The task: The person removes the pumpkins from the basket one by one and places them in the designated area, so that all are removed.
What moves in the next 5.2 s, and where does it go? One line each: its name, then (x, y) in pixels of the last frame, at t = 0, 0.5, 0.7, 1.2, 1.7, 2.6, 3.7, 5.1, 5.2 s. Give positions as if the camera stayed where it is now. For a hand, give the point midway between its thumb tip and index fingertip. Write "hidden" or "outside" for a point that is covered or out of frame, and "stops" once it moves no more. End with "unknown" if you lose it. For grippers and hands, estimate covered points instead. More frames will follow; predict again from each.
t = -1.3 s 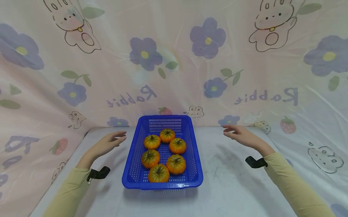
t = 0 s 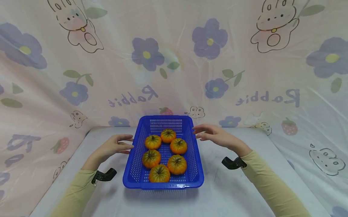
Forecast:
small orange pumpkin: (177, 165) (177, 165) (177, 165) (177, 165) (177, 165) (177, 165) (179, 174) (177, 157) (179, 153)
right hand: (198, 132) (185, 137) (181, 138) (174, 146) (171, 148) (171, 154) (174, 169) (178, 152) (180, 148)

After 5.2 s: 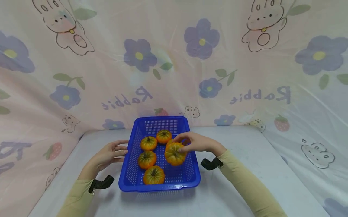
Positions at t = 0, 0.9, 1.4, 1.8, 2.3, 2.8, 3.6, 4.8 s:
small orange pumpkin: (176, 154) (201, 136) (207, 140) (206, 142) (203, 139) (201, 136) stops
right hand: (176, 149) (208, 133) (216, 137) (214, 139) (211, 137) (209, 135) (209, 135) (200, 117)

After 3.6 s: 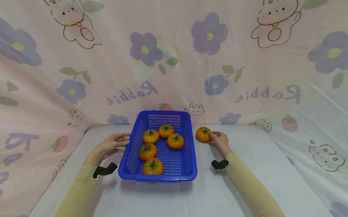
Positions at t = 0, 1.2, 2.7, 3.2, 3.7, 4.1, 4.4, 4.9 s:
right hand: (213, 133) (205, 114) (159, 144) (155, 154) (154, 159) stops

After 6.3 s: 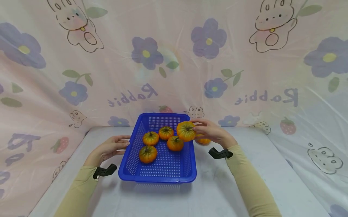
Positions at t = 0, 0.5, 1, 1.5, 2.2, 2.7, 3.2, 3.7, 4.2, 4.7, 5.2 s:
small orange pumpkin: (186, 131) (204, 130) (218, 130) (222, 134) (220, 136) stops
right hand: (193, 125) (212, 125) (228, 128) (232, 133) (230, 136) (229, 136) (231, 137) (235, 138) (235, 131) (215, 127) (189, 130)

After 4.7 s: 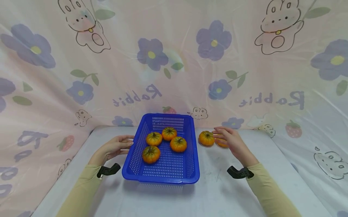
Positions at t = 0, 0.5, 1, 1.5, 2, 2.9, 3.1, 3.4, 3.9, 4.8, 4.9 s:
right hand: (218, 129) (192, 131) (174, 135) (163, 137) (160, 137) (156, 144) (156, 145) (155, 148) (154, 153) stops

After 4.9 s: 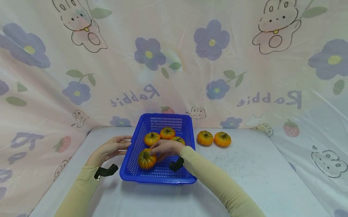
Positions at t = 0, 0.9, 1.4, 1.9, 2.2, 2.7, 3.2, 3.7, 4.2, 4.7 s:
small orange pumpkin: (147, 159) (153, 143) (162, 137) (188, 124) (201, 127) (220, 130) (232, 131) (239, 134) (240, 137) (240, 140)
right hand: (151, 154) (158, 139) (167, 132) (194, 121) (207, 124) (230, 128) (242, 131) (250, 135) (251, 138) (250, 141)

